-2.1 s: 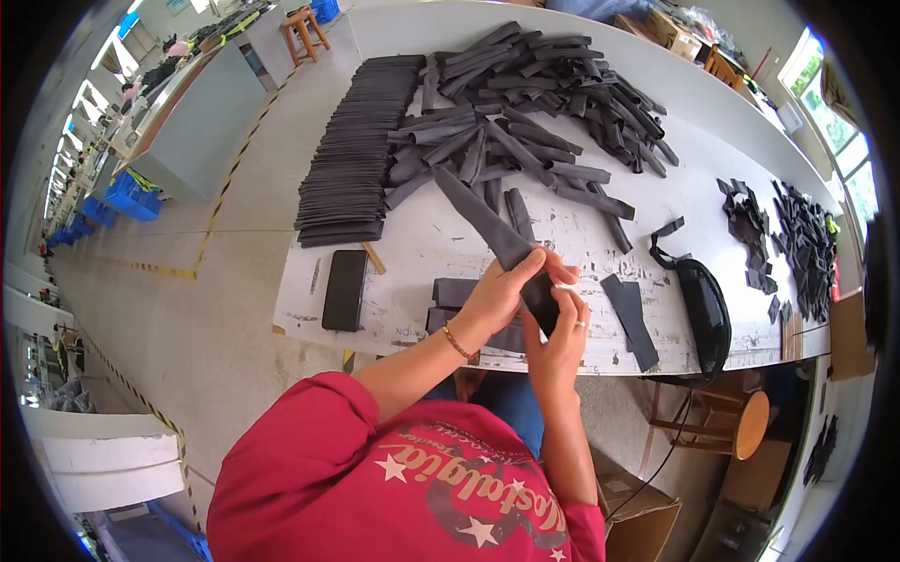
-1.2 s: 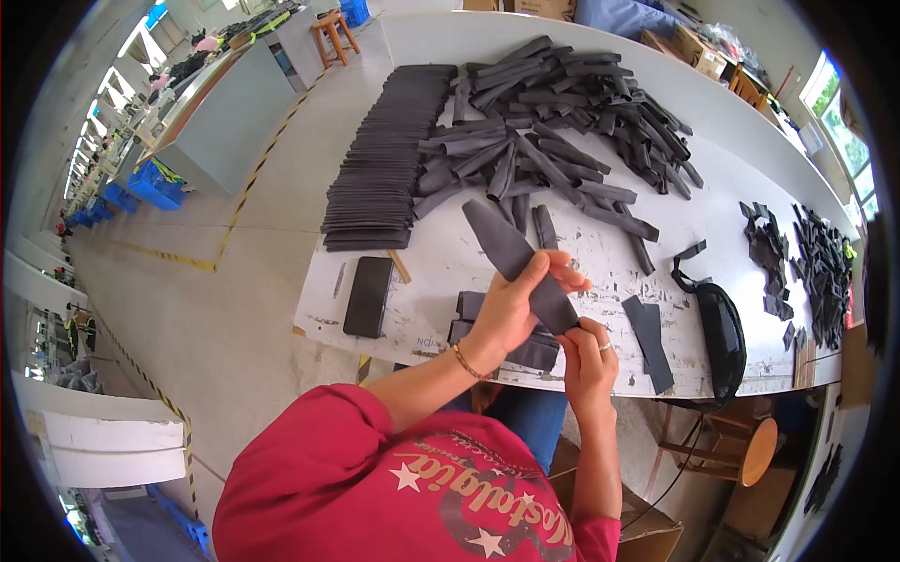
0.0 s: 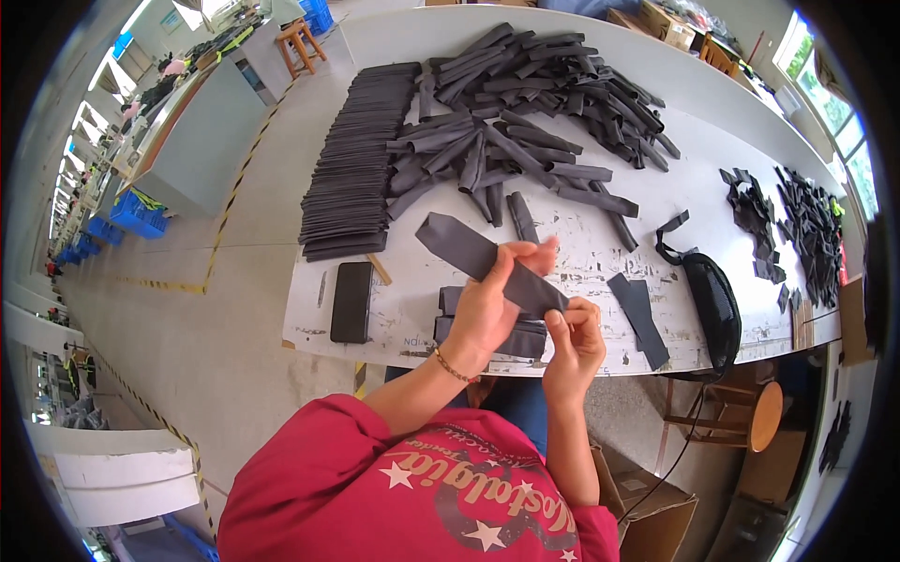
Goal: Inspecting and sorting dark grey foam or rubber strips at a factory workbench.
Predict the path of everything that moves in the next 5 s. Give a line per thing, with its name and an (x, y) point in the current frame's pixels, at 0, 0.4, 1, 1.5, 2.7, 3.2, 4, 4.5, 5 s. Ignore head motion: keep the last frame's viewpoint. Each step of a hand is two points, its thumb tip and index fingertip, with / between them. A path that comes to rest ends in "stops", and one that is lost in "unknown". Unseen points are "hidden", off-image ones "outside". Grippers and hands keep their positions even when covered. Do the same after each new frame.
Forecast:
dark grey fabric sleeve: (491, 264) (500, 286) (493, 302) (459, 301) stops
dark grey fabric sleeve: (522, 219) (522, 219) (522, 219) (522, 219) (524, 206) (527, 219) (546, 254) (542, 252) (502, 253)
flat black insert strip: (638, 320) (638, 320) (638, 320) (638, 320) (615, 297) (552, 311) (588, 322) (598, 315) (556, 309)
left hand: (501, 249)/(531, 250) (465, 248)/(481, 243) (464, 284)/(459, 283) (491, 248)/(484, 248) (504, 202)/(509, 207) (516, 218)/(525, 214) (532, 245)/(546, 246) (540, 258)/(539, 235) (549, 264)/(560, 268)
right hand: (552, 314)/(558, 324) (556, 325)/(564, 323) (547, 293)/(547, 296) (579, 298)/(585, 297) (612, 303)/(627, 290) (545, 324)/(566, 294) (573, 323)/(577, 303) (578, 313)/(585, 291) (539, 313)/(560, 300)

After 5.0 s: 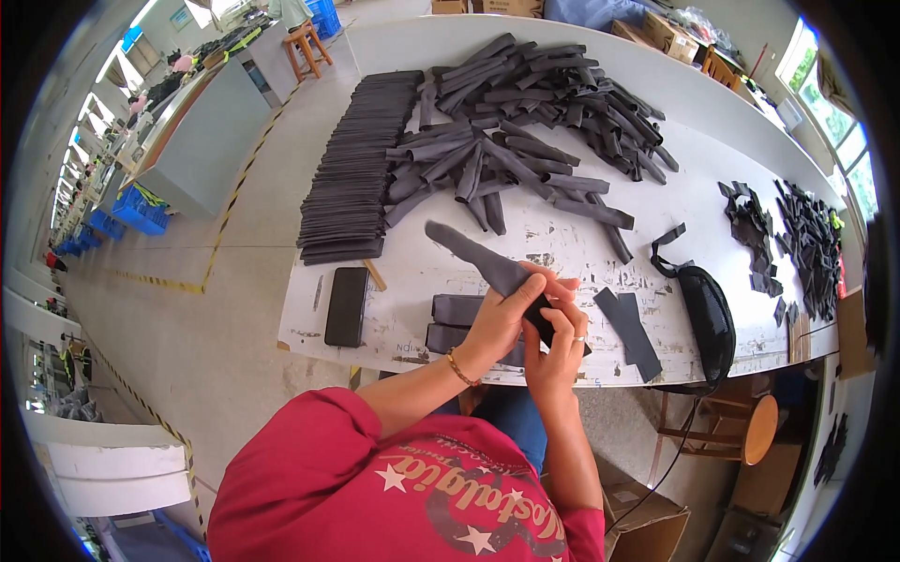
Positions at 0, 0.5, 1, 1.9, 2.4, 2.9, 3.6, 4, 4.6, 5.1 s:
dark grey fabric sleeve: (485, 261) (465, 258) (465, 255) (472, 273) (474, 273) (471, 268) (484, 329) (480, 344) (495, 347) (495, 347)
flat black insert strip: (546, 319) (524, 315) (529, 316) hidden hidden hidden hidden hidden hidden hidden
flat black insert strip: (627, 333) (627, 333) (627, 333) (627, 333) (627, 333) (627, 333) (627, 333) (627, 333) (627, 333) (611, 323)
left hand: (540, 275)/(551, 278) (516, 270)/(526, 275) (524, 280)/(535, 283) (511, 275)/(538, 281) (517, 280)/(542, 285) (499, 267)/(537, 262) (446, 294)/(449, 294) (444, 333)/(431, 327) (554, 204)/(552, 200) (581, 213)/(581, 209)
right hand: (530, 323)/(550, 310) (519, 319)/(529, 310) (533, 335)/(540, 324) (536, 331)/(544, 331) (530, 332)/(535, 328) (533, 310)/(544, 300) (543, 335)/(549, 334) (524, 347)/(538, 345) (635, 335)/(640, 329) (604, 332)/(606, 328)

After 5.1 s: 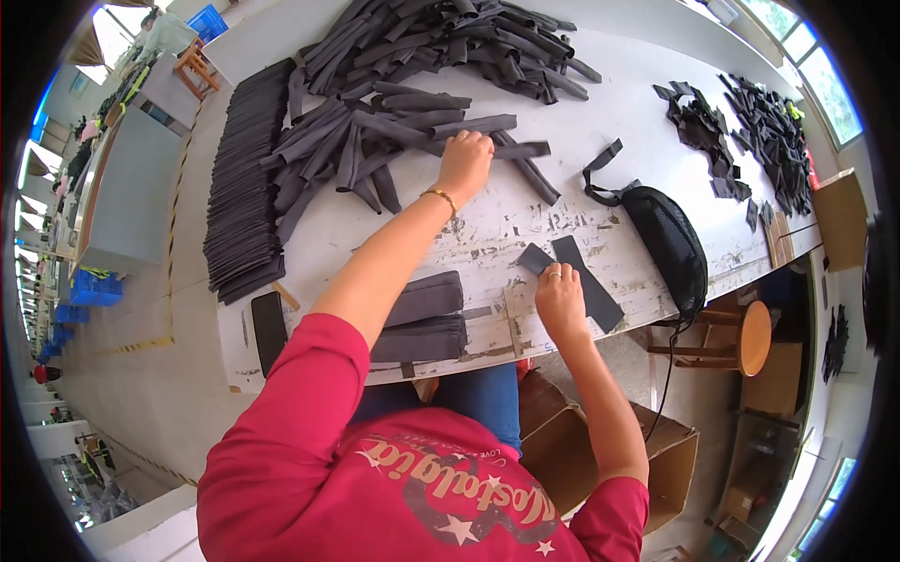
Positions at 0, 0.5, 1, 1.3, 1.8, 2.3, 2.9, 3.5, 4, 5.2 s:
dark grey fabric sleeve: (503, 150) (460, 188) (432, 220) (436, 225) (443, 239) (395, 231) (375, 235) (391, 241) (411, 247) (400, 253)
flat black insert strip: (551, 277) (535, 284) (495, 326) (494, 332) (514, 336) (465, 329) (421, 322) hidden hidden hidden
left hand: (490, 157)/(489, 153) (453, 192)/(447, 186) (437, 225)/(446, 224) (443, 224)/(461, 232) (451, 244)/(464, 243) (465, 271)/(484, 267) (421, 251)/(443, 252) (433, 271)/(457, 273) (388, 239)/(417, 227) (376, 254)/(410, 236)
right hand: (549, 284)/(551, 279) (544, 277)/(556, 262) (502, 326)/(515, 289) (505, 319)/(499, 291) (505, 311)/(504, 282) (481, 326)/(495, 307) (458, 325)/(467, 312) (452, 316)/(451, 310) (474, 331)/(477, 329) (456, 313)/(469, 317)

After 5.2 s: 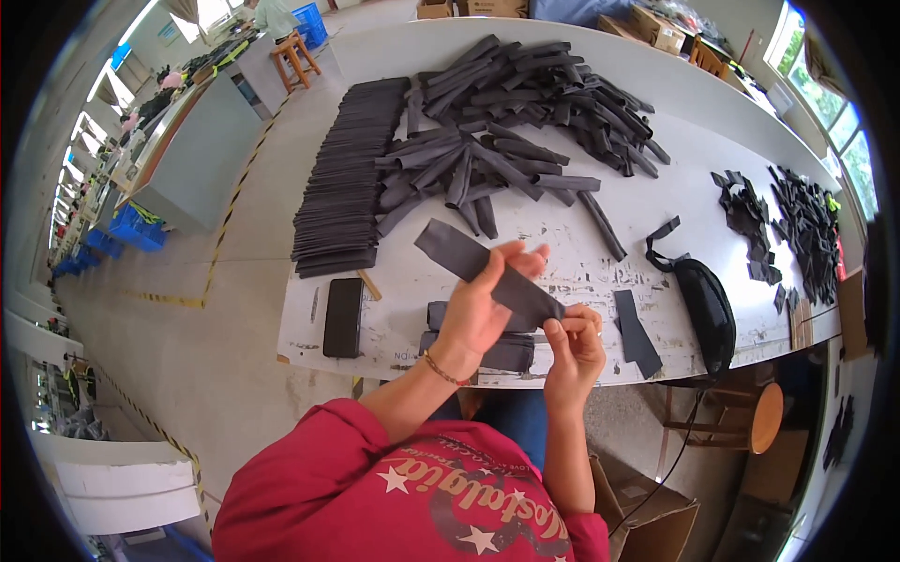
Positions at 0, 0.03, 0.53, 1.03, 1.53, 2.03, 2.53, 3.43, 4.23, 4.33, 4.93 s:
dark grey fabric sleeve: (488, 274) (496, 275) (493, 309) (459, 318) (466, 322) stops
dark grey fabric sleeve: (602, 225) (602, 225) (602, 225) (602, 225) (602, 225) (601, 227) (565, 275) (531, 267) (548, 279) (547, 280) (520, 256)
flat black insert strip: (634, 333) (634, 333) (634, 333) (634, 333) (633, 327) (625, 330) (627, 325) (572, 347) (596, 350) (597, 351) (566, 336)
left hand: (498, 258)/(527, 251) (499, 260)/(529, 252) (456, 262)/(471, 263) (445, 307)/(439, 304) (554, 226)/(549, 234) (596, 226)/(593, 228) (565, 270)/(563, 264) (536, 263)/(549, 270) (555, 278)/(557, 281) (557, 281)/(560, 282) (573, 297)/(579, 282)
right hand: (547, 323)/(556, 329) (553, 325)/(560, 330) (551, 324)/(555, 329) (529, 307)/(539, 305) (622, 326)/(631, 321) (614, 329)/(620, 322) (626, 325)/(646, 304) (559, 357)/(575, 334) (572, 344)/(584, 324) (574, 344)/(586, 324) (554, 337)/(577, 315)

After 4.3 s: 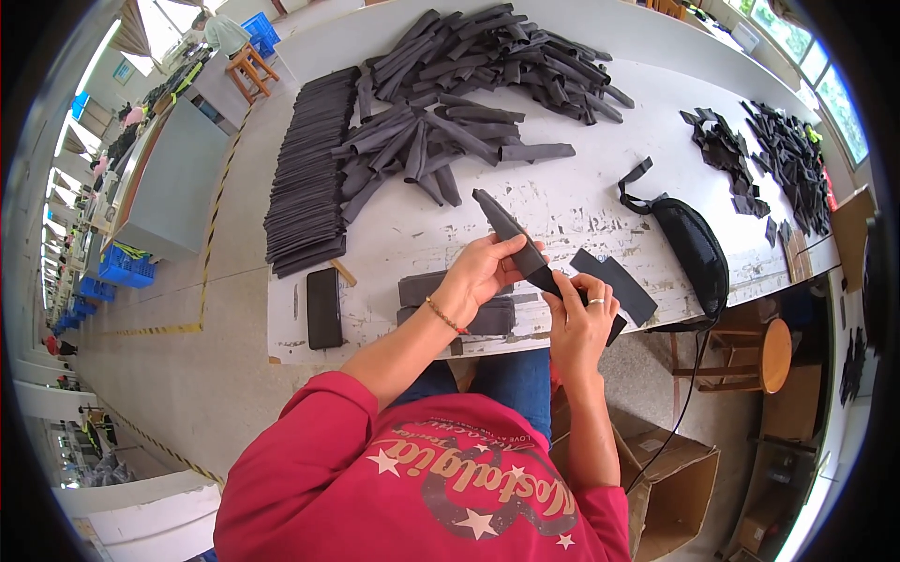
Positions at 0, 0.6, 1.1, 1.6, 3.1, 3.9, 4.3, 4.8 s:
dark grey fabric sleeve: (510, 235) (472, 214) (457, 223) (462, 233) (453, 232) (452, 242) (462, 246) (460, 254)
flat black insert strip: (574, 299) (536, 289) (528, 284) (515, 278) (523, 284) hidden hidden hidden
left hand: (522, 234)/(527, 236) (537, 246)/(544, 231) (520, 237)/(528, 248) (501, 228)/(511, 238) (469, 213)/(492, 209) (487, 241)/(510, 243) (438, 228)/(451, 221) (433, 238)/(443, 233)
right hand: (550, 296)/(559, 273) (527, 291)/(545, 265) (520, 306)/(531, 295) (525, 301)/(530, 296) (530, 302)/(533, 295) (518, 290)/(515, 287) (524, 295)/(520, 290) (515, 301)/(523, 285)

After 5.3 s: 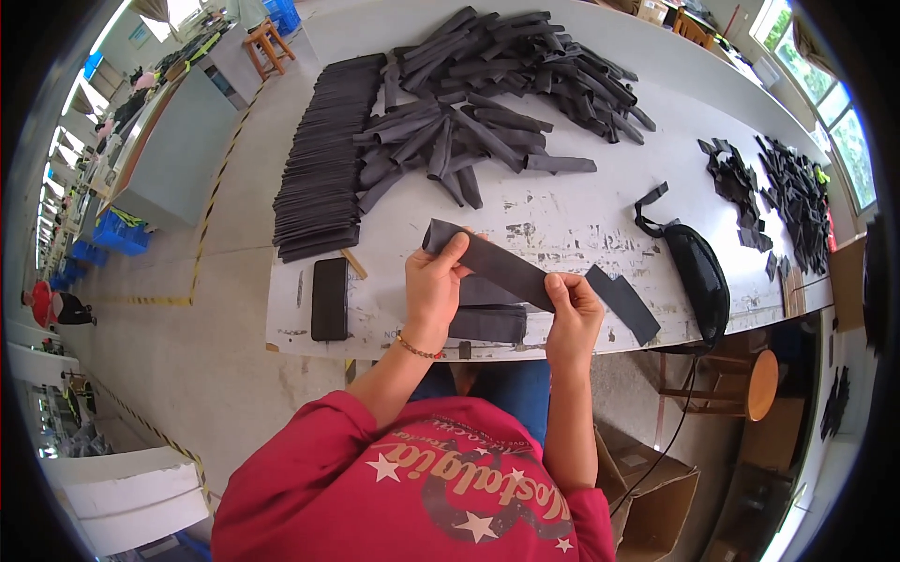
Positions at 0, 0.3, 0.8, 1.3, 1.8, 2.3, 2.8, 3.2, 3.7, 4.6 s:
dark grey fabric sleeve: (495, 264) (485, 266) (474, 324) stops
dark grey fabric sleeve: (560, 164) (560, 164) (560, 164) (560, 164) (561, 167) (519, 171) (484, 198) (484, 214) (498, 229) (458, 233)
flat black insert strip: (622, 303) (622, 303) (622, 303) (622, 303) (607, 304) (595, 297) (565, 343) (561, 309) (567, 301) (524, 301)
left hand: (462, 235)/(470, 233) (452, 240)/(456, 238) (425, 316)/(416, 312) (460, 191)/(456, 188) (548, 172)/(549, 166) (509, 176)/(518, 181) (482, 208)/(496, 195) (499, 216)/(500, 207) (513, 231)/(516, 223) (522, 252)/(531, 261)
right hand: (554, 277)/(551, 279) (544, 288)/(544, 287) (521, 330)/(535, 319) (602, 304)/(610, 296) (600, 315)/(608, 299) (579, 312)/(591, 288) (578, 355)/(575, 340) (549, 323)/(569, 306) (551, 303)/(556, 277) (512, 302)/(530, 279)

